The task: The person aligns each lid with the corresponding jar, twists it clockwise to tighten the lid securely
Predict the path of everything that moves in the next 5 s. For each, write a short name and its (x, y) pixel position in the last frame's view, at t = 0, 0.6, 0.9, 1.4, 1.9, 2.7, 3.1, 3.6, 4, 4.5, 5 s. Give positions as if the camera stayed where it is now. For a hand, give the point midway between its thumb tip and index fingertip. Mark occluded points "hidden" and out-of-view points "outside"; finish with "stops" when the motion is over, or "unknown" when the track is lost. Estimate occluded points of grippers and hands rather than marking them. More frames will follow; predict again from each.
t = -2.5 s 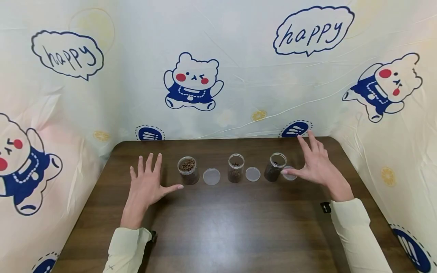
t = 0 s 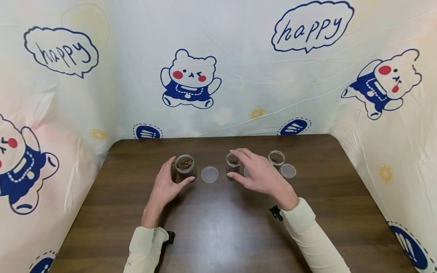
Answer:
wide clear jar of coffee beans: (186, 168) (186, 168) (186, 168) (186, 168) (186, 168) (186, 168) (186, 168) (185, 170) (185, 171) (189, 176) (201, 180)
large translucent round lid: (210, 174) (210, 174) (210, 174) (210, 174) (206, 176) (206, 175) (205, 175) (204, 176) (204, 177) (209, 185) (220, 193)
left hand: (177, 167) (179, 167) (181, 167) (180, 168) (181, 167) (183, 166) (183, 166) (182, 168) (182, 170) (186, 175) (199, 181)
right hand: (223, 164) (206, 173) (200, 178) (195, 176) (196, 173) (199, 175) (199, 176) (198, 177) (198, 179) (203, 185) (213, 194)

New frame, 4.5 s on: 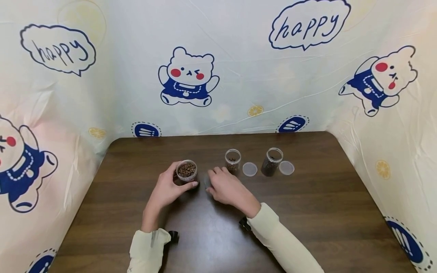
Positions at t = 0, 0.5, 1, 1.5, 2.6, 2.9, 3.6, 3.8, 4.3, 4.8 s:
wide clear jar of coffee beans: (188, 174) (199, 178) (210, 182) (219, 186) (228, 190) stops
large translucent round lid: (208, 182) (219, 190) (233, 196) (247, 194) (250, 193) (251, 193) (253, 191) (255, 190) (257, 189) (251, 181)
left hand: (185, 173) (198, 179) (208, 183) (217, 186) (226, 191) stops
right hand: (202, 183) (212, 191) (226, 194) (239, 193) (242, 193) (244, 194) (248, 191) (248, 190) (249, 190) (241, 183)

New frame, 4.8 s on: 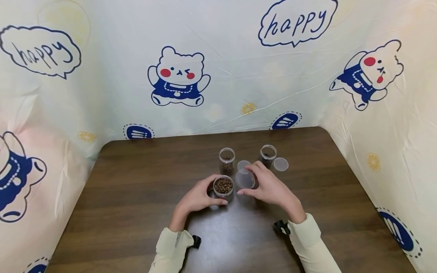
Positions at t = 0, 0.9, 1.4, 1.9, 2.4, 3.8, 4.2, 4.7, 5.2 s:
large translucent round lid: (244, 180) (227, 184) (224, 184) stops
right hand: (235, 182) (218, 186) stops

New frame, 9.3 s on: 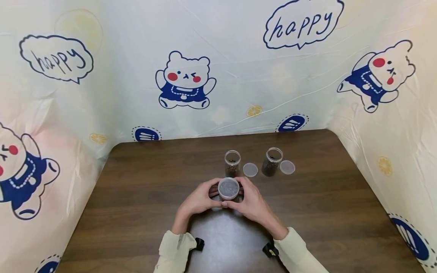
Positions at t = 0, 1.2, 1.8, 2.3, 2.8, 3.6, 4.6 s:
wide clear jar of coffee beans: (229, 192) (217, 186) (205, 178) (197, 172) (192, 169) (183, 167) (183, 168)
large translucent round lid: (229, 187) (216, 181) (203, 172) (196, 166) (190, 163) (182, 161) (182, 162)
left hand: (221, 193) (209, 187) (196, 178) (189, 172) (183, 170) (175, 168) (174, 170)
right hand: (221, 192) (209, 186) (196, 177) (190, 171) (184, 167) (176, 165) (177, 166)

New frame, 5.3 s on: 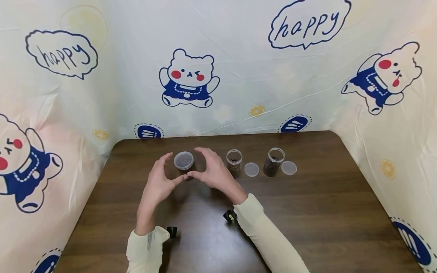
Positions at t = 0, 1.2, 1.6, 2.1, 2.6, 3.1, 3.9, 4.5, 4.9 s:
narrow clear jar of coffee beans: (234, 163) (234, 163) (234, 163) (234, 163) (234, 164) (234, 163) (232, 167) (227, 178) (228, 187)
small translucent round lid: (251, 170) (251, 170) (251, 170) (249, 170) (248, 170) (248, 170) (245, 172) (244, 183) (245, 192)
left hand: (171, 165) (212, 156) (219, 157) (226, 161) (230, 162) (230, 163) (228, 166) (225, 178) (226, 188)
right hand: (185, 161) (231, 152) (236, 160) (240, 168) (241, 169) (241, 169) (236, 169) (236, 181) (236, 191)

